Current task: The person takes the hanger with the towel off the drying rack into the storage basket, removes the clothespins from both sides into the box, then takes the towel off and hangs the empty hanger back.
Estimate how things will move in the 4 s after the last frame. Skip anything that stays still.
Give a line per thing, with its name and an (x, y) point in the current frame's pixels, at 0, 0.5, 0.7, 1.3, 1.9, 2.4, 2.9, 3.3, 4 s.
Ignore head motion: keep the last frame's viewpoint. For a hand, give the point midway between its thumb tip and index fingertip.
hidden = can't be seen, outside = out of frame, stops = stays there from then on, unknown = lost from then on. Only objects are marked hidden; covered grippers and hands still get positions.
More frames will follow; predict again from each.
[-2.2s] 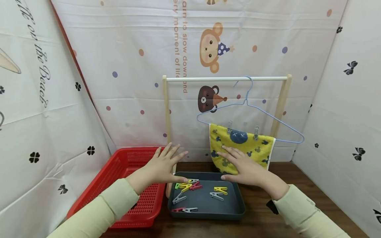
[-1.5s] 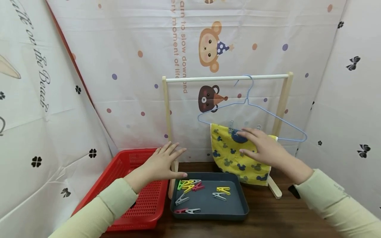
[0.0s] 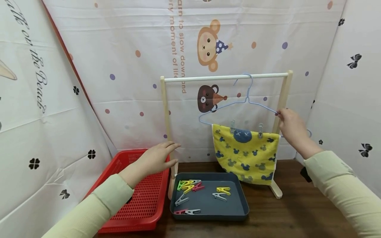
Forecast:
light blue wire hanger: (247, 101) (249, 96) (250, 91) (248, 89) (235, 97) (224, 106) (219, 106) (207, 100) (166, 83)
yellow patterned towel: (245, 154) (245, 150) (244, 147) (240, 150) (228, 167) (219, 175) (211, 174) (199, 166) (164, 158)
gray clothespin: (260, 130) (261, 126) (261, 123) (260, 123) (251, 134) (241, 143) (234, 141) (221, 132) (186, 120)
gray clothespin: (232, 126) (232, 122) (232, 117) (228, 119) (214, 133) (207, 142) (199, 141) (189, 134) (151, 124)
left hand: (179, 155) (179, 153) (179, 151) (176, 135) (182, 114) (180, 126) (172, 125) (159, 119) (112, 105)
right hand: (280, 115) (283, 110) (285, 106) (286, 105) (275, 112) (260, 119) (253, 121) (262, 122) (266, 131)

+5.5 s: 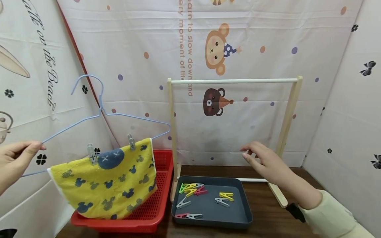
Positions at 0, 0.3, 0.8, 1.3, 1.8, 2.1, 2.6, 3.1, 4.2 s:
light blue wire hanger: (102, 113) (112, 121) (122, 124) (123, 125) (123, 126) (122, 126) (123, 126) (123, 127) (127, 128)
yellow patterned towel: (108, 181) (115, 184) (123, 185) (124, 185) (123, 186) stops
gray clothespin: (132, 141) (137, 148) (146, 150) (147, 151) (146, 149) (146, 149) (147, 151) (147, 152) (148, 155)
gray clothespin: (92, 154) (100, 160) (111, 161) (111, 162) (110, 163) (111, 164) (111, 164) stops
left hand: (37, 145) (51, 150) (65, 156) (66, 159) (66, 159) (64, 159) (65, 160) (66, 162) (69, 159)
right hand: (243, 155) (231, 158) (198, 150) (165, 146) (142, 148) (136, 149) (137, 152) (140, 154) (142, 157)

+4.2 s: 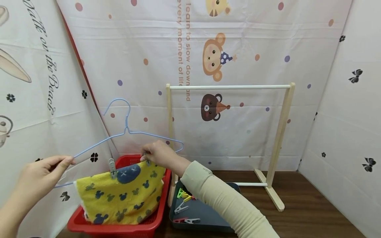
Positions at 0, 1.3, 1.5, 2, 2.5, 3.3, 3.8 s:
gray clothespin: (147, 159) (165, 155) (177, 157) (202, 173) (208, 189) (205, 207) (204, 208)
right hand: (140, 161) (159, 158) (171, 162) (198, 178) (206, 197) (200, 212) (198, 213)

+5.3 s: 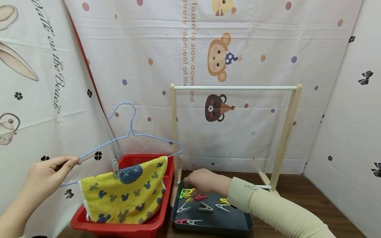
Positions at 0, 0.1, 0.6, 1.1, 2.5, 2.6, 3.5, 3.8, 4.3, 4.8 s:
light blue wire hanger: (132, 134) (132, 134) (134, 134) (135, 134) (139, 136) (139, 136) (137, 136) (137, 136) (139, 137) (135, 138)
gray clothespin: (116, 169) (116, 168) (118, 168) (118, 167) (121, 170) (122, 170) (126, 164) (133, 160) (163, 166) (184, 183)
left hand: (75, 161) (75, 161) (78, 160) (78, 158) (83, 161) (83, 161) (83, 161) (83, 161) (85, 162) (80, 164)
right hand: (188, 197) (186, 194) (157, 174) (122, 161) (117, 166) (117, 166) (124, 159) (131, 159) (161, 168) (182, 184)

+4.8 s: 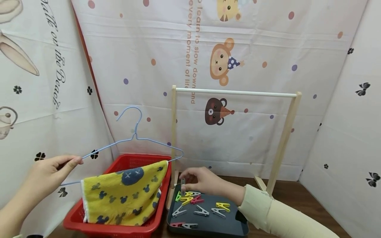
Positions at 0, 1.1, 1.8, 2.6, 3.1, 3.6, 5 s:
light blue wire hanger: (135, 138) (135, 139) (135, 139) (134, 139) (134, 139) (134, 137) (139, 111)
yellow patterned towel: (124, 194) (125, 195) (126, 195) (125, 196) (125, 195) (126, 195) (136, 172)
gray clothespin: (183, 185) (224, 223) stops
left hand: (79, 162) (80, 163) (79, 163) (77, 163) (76, 163) (77, 156) (109, 151)
right hand: (180, 187) (216, 226) (217, 228) (202, 185) (177, 148) (168, 152) (173, 136)

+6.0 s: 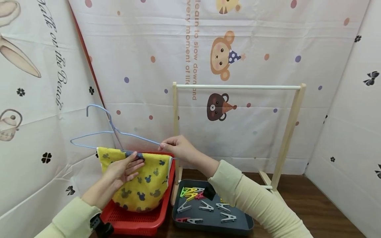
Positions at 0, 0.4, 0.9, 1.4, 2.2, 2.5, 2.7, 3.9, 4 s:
light blue wire hanger: (116, 131) (123, 129) (130, 125) (131, 127) (137, 118) (136, 121) (138, 121) (139, 133) (140, 133)
yellow patterned towel: (138, 179) (139, 182) (143, 174) (141, 186) (135, 176) (136, 172) (136, 169) (128, 150) (124, 150)
left hand: (139, 155) (140, 163) (139, 159) (140, 161) (128, 143) (127, 137) (126, 134) (109, 104) (106, 101)
right hand: (160, 149) (162, 149) (166, 146) (168, 146) (171, 142) (170, 144) (171, 145) (170, 161) (172, 161)

